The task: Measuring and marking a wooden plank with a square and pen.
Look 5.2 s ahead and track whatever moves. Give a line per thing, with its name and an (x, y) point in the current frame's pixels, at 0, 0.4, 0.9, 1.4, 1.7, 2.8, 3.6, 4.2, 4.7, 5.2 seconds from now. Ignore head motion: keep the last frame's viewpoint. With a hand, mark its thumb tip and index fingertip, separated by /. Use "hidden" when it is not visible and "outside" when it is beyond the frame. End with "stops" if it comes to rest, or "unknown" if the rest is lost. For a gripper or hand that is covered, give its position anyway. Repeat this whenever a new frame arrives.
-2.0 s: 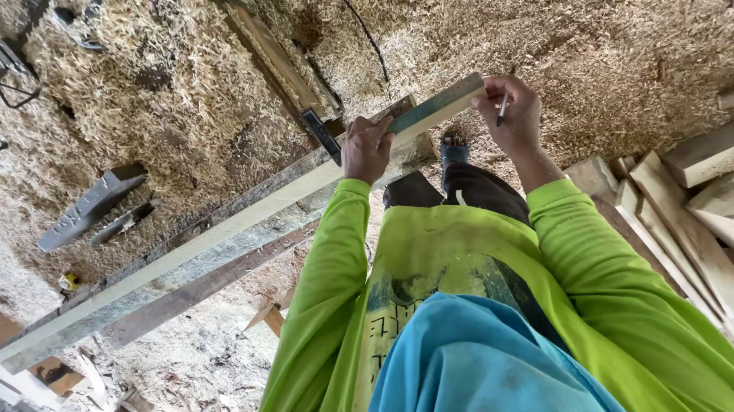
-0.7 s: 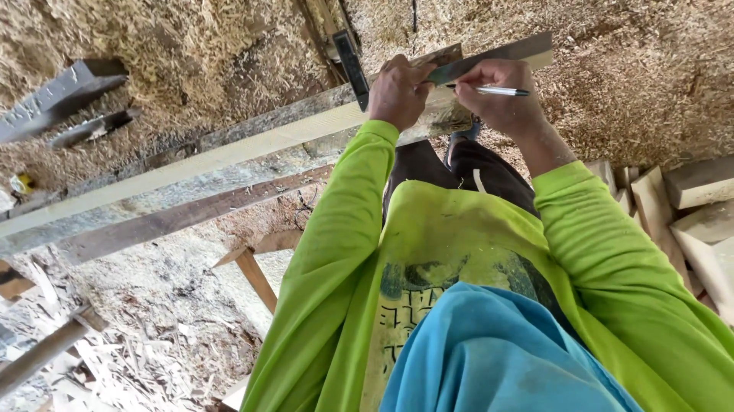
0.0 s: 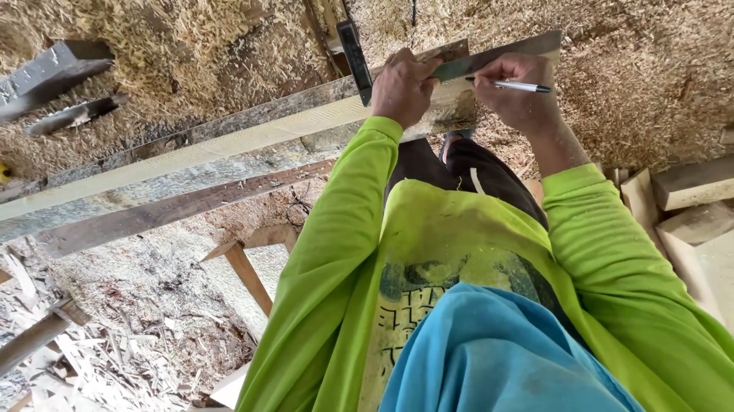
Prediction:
steel try square with black handle: (450, 70) (449, 67) (453, 66) (387, 87) (477, 95) (477, 108) (463, 153) (421, 143) (375, 185) (311, 242)
white pen with black tip: (514, 85) (512, 82) (515, 80) (510, 145) (524, 159) (520, 89) (518, 96) (477, 143) (405, 165) (299, 219)
left hand: (436, 81)/(440, 61) (437, 79)/(439, 57) (439, 78)/(441, 57) (451, 112)/(446, 104) (462, 97)/(449, 31) (453, 98)/(465, 53) (448, 134)/(450, 74) (402, 147)/(390, 132) (373, 199)/(364, 190) (320, 252)/(323, 247)
right hand: (478, 80)/(480, 78) (475, 75)/(479, 75) (477, 72)/(481, 74) (476, 115)/(475, 110) (491, 138)/(481, 147) (497, 71)/(499, 54) (491, 100)/(488, 80) (450, 154)/(453, 155) (396, 185)/(400, 174) (306, 233)/(306, 226)

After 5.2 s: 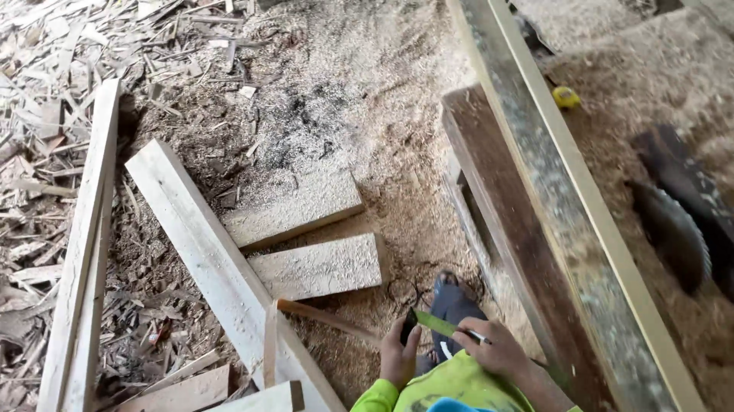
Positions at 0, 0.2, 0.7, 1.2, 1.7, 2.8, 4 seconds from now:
steel try square with black handle: (434, 324) (392, 250) (297, 97) outside outside outside outside
white pen with black tip: (476, 336) (430, 255) (329, 89) outside outside outside outside
left hand: (418, 329)/(415, 323) (376, 252)/(368, 247) (284, 110)/(279, 108) outside outside outside outside
right hand: (457, 338)/(462, 334) (416, 258)/(419, 255) (317, 92)/(319, 95) outside outside outside outside

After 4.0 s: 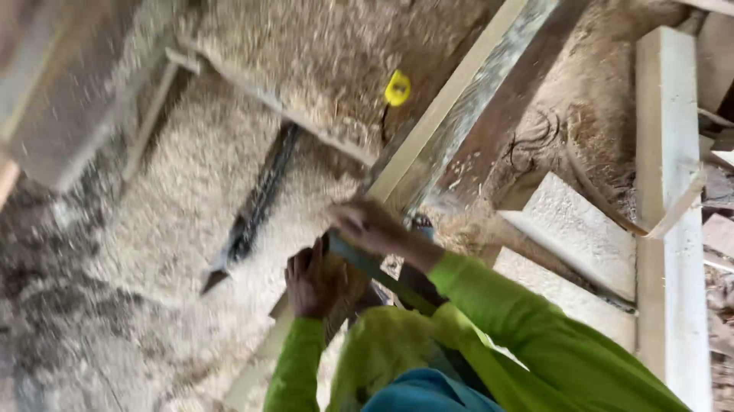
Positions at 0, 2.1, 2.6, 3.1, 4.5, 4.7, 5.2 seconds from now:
steel try square with black handle: (367, 267) (589, 74) outside outside outside stops
white pen with black tip: (356, 220) (632, 132) (650, 8) outside outside outside outside
yellow tape measure: (397, 88) (397, 88) (397, 88) (397, 88) (401, 146) (384, 137) (441, 139)
left hand: (341, 264)/(317, 237) (520, 311)/(524, 300) unknown
right hand: (334, 217)/(329, 215) (601, 120)/(597, 128) (614, 16)/(618, 26) outside outside outside outside

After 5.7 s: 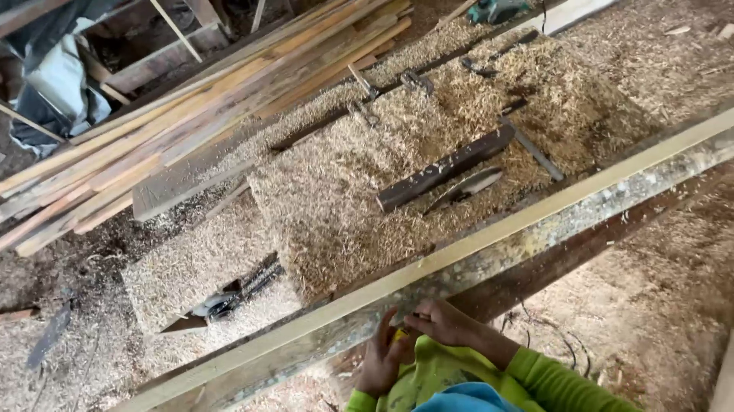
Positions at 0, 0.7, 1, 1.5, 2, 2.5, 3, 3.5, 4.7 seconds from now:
white pen with black tip: (420, 317) (492, 315) (474, 317) (409, 321) (487, 301) (435, 324) (605, 289) (627, 290) (628, 373)
yellow tape measure: (398, 335) (371, 351) (355, 352) (356, 346) (353, 348) (359, 344) (393, 336) (486, 328) (371, 267)
left hand: (402, 340)/(393, 308) (392, 354)/(384, 350) (361, 352)/(362, 352) (359, 348)/(362, 351) (357, 353)/(357, 350) (369, 344)/(368, 347) (404, 333)/(403, 336) (503, 311)/(496, 316) (385, 268)/(371, 256)
right hand: (407, 321)/(413, 324) (478, 316)/(474, 330) (459, 306)/(456, 321) (396, 326)/(407, 344) (475, 288)/(469, 295) (417, 321)/(419, 327) (583, 276)/(575, 281) (607, 272)/(601, 289) (608, 368)/(611, 380)

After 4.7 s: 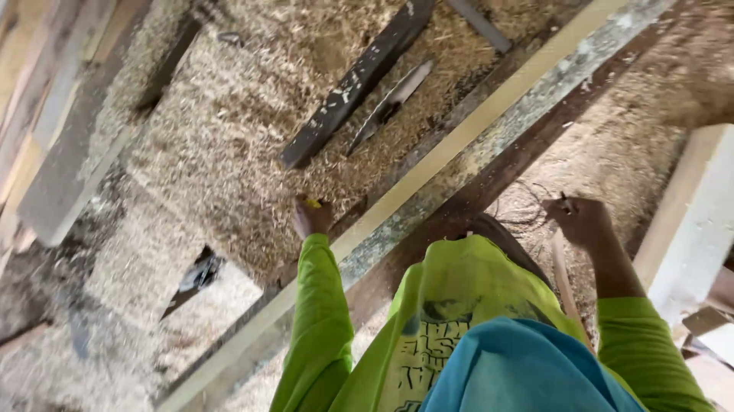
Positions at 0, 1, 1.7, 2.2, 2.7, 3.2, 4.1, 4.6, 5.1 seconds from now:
steel try square with black handle: (473, 17) (473, 17) (473, 17) (473, 17) (473, 17) (473, 17) (473, 17) (329, 100) (324, 74)
white pen with black tip: (565, 204) (575, 231) (639, 272) (665, 316) (692, 232) (694, 214) hidden hidden hidden
yellow tape measure: (311, 204) (325, 215) stops
left hand: (323, 200)/(305, 194) (438, 200)/(413, 164) (427, 210)/(392, 173) (447, 207)/(409, 173) (465, 206)/(424, 185) (446, 198)/(408, 198) (389, 162)/(364, 159) (361, 125)/(350, 132) (343, 100)/(359, 105)
right hand: (547, 207)/(552, 213) (563, 230)/(561, 230) (625, 268)/(617, 273) (649, 306)/(637, 312) (682, 220)/(667, 219) (679, 208)/(671, 214) (666, 220)/(652, 221) (621, 229)/(612, 231) (616, 236)/(610, 244)

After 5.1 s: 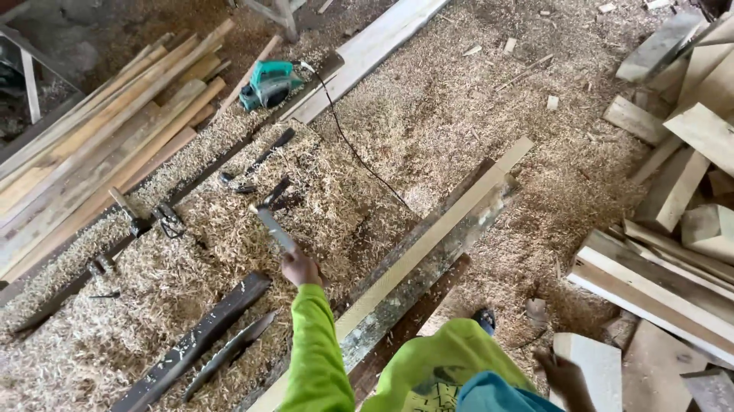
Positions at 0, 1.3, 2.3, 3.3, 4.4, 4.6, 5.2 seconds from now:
steel try square with black handle: (275, 229) (522, 225) (531, 197) (531, 185) (517, 204) stops
white pen with black tip: hidden hidden (587, 127) (564, 122) (549, 133) stops
left hand: (290, 248)/(302, 251) (520, 279)/(518, 262) (532, 203)/(520, 200) (536, 184)/(523, 179) (526, 195)/(505, 191) (487, 229)/(444, 237) (498, 229)/(472, 230)
right hand: (535, 354)/(537, 365) (550, 274)/(550, 276) (578, 137)/(576, 137) (560, 138)/(557, 136) (552, 147)/(553, 144) stops

